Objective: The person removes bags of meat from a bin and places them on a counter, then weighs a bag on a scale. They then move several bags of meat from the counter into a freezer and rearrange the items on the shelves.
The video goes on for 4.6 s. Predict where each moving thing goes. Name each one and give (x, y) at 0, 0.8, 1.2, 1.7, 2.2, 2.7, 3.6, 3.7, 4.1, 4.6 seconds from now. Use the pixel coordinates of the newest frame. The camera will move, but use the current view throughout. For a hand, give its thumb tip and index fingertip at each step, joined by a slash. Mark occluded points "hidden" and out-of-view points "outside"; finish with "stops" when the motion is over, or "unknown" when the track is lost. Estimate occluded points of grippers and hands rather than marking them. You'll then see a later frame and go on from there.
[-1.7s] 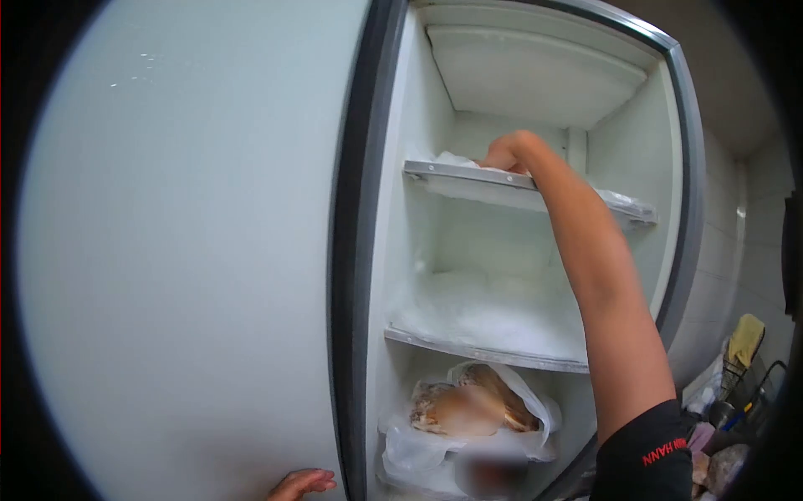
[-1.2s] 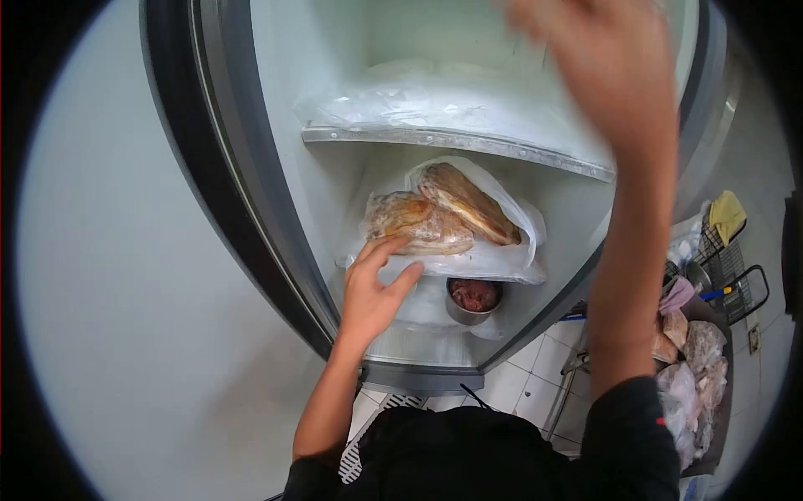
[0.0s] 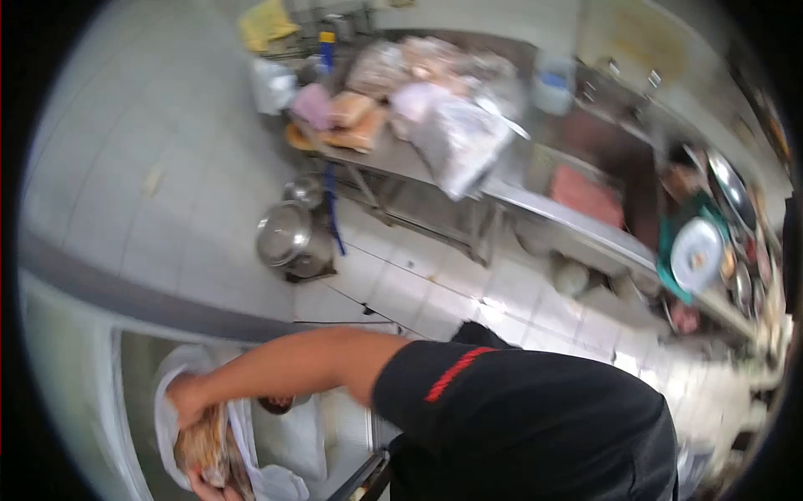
large wrapped meat slab: (203, 445) (219, 448) (226, 482) (224, 496) hidden hidden hidden hidden hidden hidden
loose white plastic bag: (182, 376) (158, 414) (184, 425) stops
left hand: (205, 478)/(189, 458) (235, 487)/(220, 476) outside outside unknown
right hand: (187, 425)/(183, 407) (140, 384)/(142, 376) (208, 448)/(186, 419) (238, 453)/(228, 452) (74, 416)/(55, 316) unknown

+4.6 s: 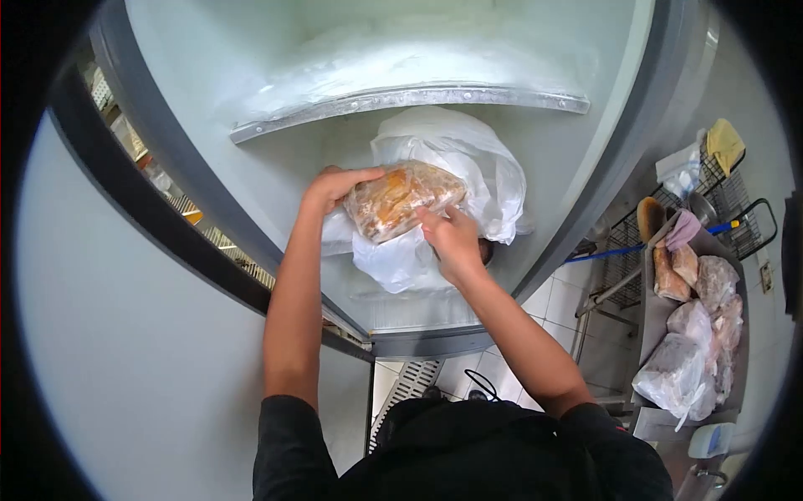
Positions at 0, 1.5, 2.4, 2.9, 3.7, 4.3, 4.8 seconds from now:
wrapped meat block: (403, 200) (473, 279) hidden hidden hidden hidden hidden
loose white plastic bag: (464, 169) (396, 170) (408, 178) stops
left hand: (381, 171)/(363, 186) (378, 153)/(364, 157) (330, 397)/(305, 359) (314, 376)/(291, 335) (531, 362)/(531, 323) (658, 360)/(658, 346) (646, 355)/(635, 357)
right hand: (418, 209)/(441, 204) (522, 341)/(494, 286) unknown

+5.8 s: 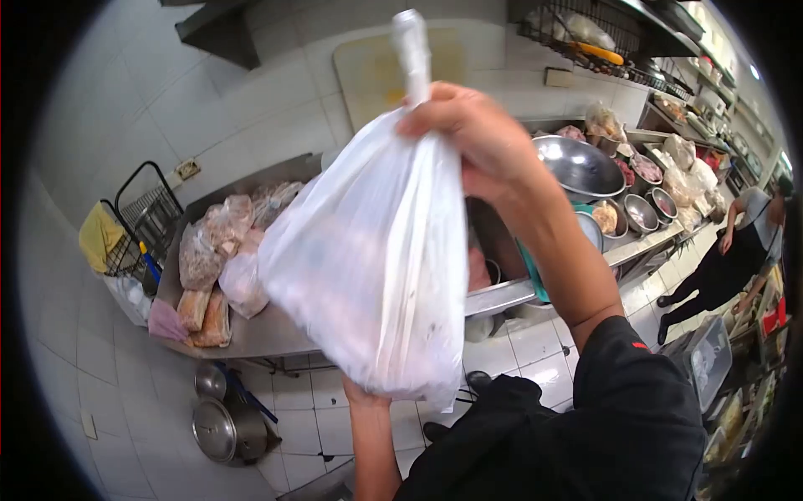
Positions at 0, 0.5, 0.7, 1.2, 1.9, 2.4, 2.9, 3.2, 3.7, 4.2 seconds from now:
white plastic bag of meat: (374, 257) (581, 130) (585, 131) (581, 157) (583, 156) (583, 158) (582, 169) stops
left hand: (339, 342)/(363, 317) (564, 87)/(563, 103) (578, 90)/(578, 108) (582, 120)/(574, 138) (563, 124)/(543, 142) (552, 122)/(530, 144) (553, 124)/(521, 146) (559, 131)/(529, 154) (550, 132)/(515, 154) (552, 142)/(510, 163)
right hand: (402, 124)/(400, 109) (614, 63)/(611, 64) (619, 89)/(615, 90) (618, 136)/(612, 133) (628, 137)/(627, 144) (632, 131)/(630, 146) (647, 131)/(643, 139) (668, 148)/(656, 151) (675, 158)/(667, 169) (657, 152)/(654, 156)

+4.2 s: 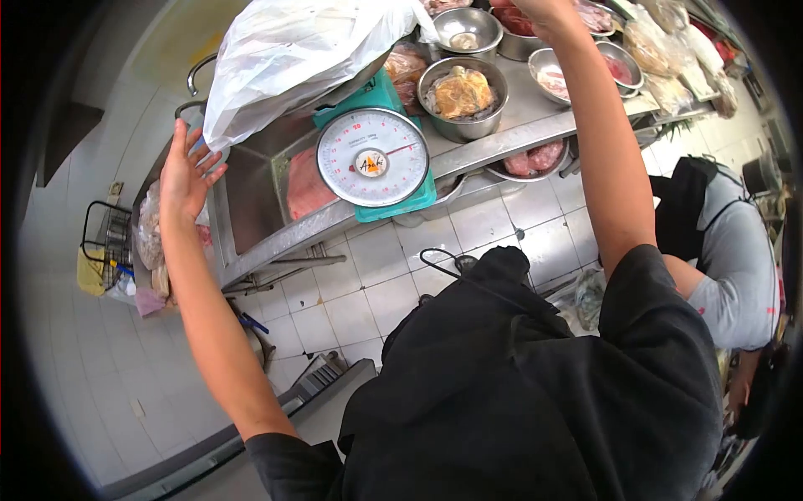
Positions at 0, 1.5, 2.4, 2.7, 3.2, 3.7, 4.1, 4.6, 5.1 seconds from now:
left hand: (180, 118)/(202, 132) (169, 191)/(188, 194) (173, 207)/(193, 206) (179, 201)/(200, 200) (178, 200)/(201, 198) (177, 199)/(200, 194) (183, 198)/(206, 194) (180, 199)/(203, 194) (162, 202)/(189, 194)
right hand: outside outside outside (518, 8)/(512, 11) (512, 16)/(513, 22) (512, 23)/(511, 27) (514, 33)/(511, 37) (500, 41)/(494, 41) (486, 47)/(485, 48)

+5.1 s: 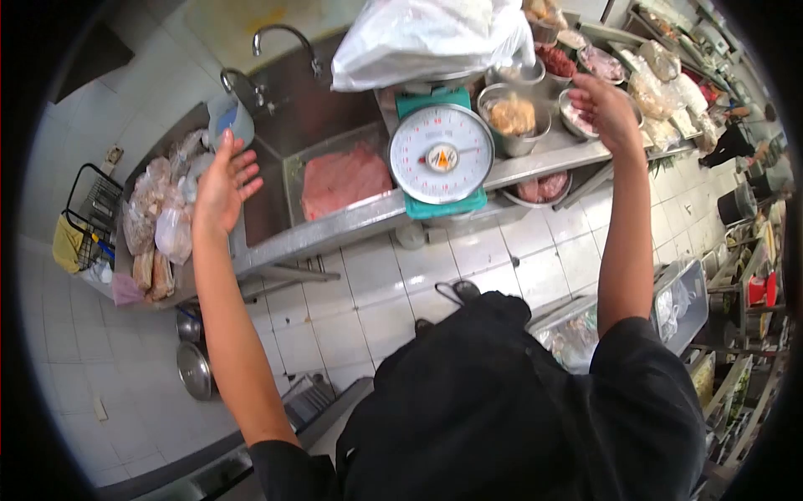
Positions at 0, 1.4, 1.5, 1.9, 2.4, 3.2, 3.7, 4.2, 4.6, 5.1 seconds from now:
white plastic bag of meat: (429, 40) (429, 40) (429, 40) (421, 27) (428, 29) (181, 75) (158, 242) (179, 239) (165, 242) (170, 243)
left hand: (227, 131)/(244, 144) (208, 106)/(233, 111) (226, 78)/(250, 85) (356, 6)/(366, 28) outside/(380, 5) (153, 127)/(190, 87) (165, 266)/(176, 251) (181, 242)/(179, 238) (165, 236)/(168, 238) (167, 238)/(164, 241)
right hand: (580, 79)/(572, 79) (570, 74)/(562, 75) (566, 61)/(562, 63) (513, 13)/(508, 7) outside unknown

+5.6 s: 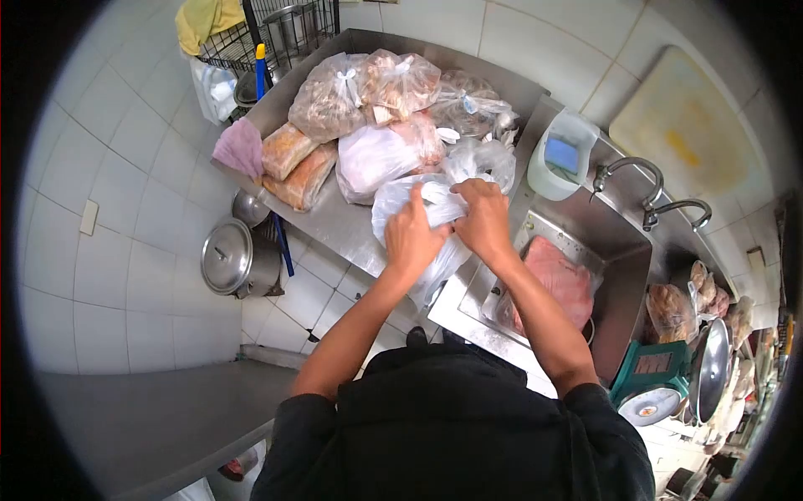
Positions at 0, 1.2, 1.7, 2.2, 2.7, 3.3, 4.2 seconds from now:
white plastic bag of meat: (424, 235) (425, 237) (414, 236) (413, 230) (427, 229) (420, 213) (420, 213)
left hand: (444, 224)/(417, 181) (399, 173)/(395, 156) (385, 221)/(380, 218) (373, 245)/(371, 244) (378, 291)/(379, 290) (391, 260)/(388, 268) (393, 271)/(405, 264)
right hand: (465, 218)/(456, 191) (408, 194)/(401, 164) (395, 177)/(391, 174) (381, 177)/(381, 175) (456, 145)/(458, 140) (382, 192)/(398, 173) (411, 246)/(434, 198)

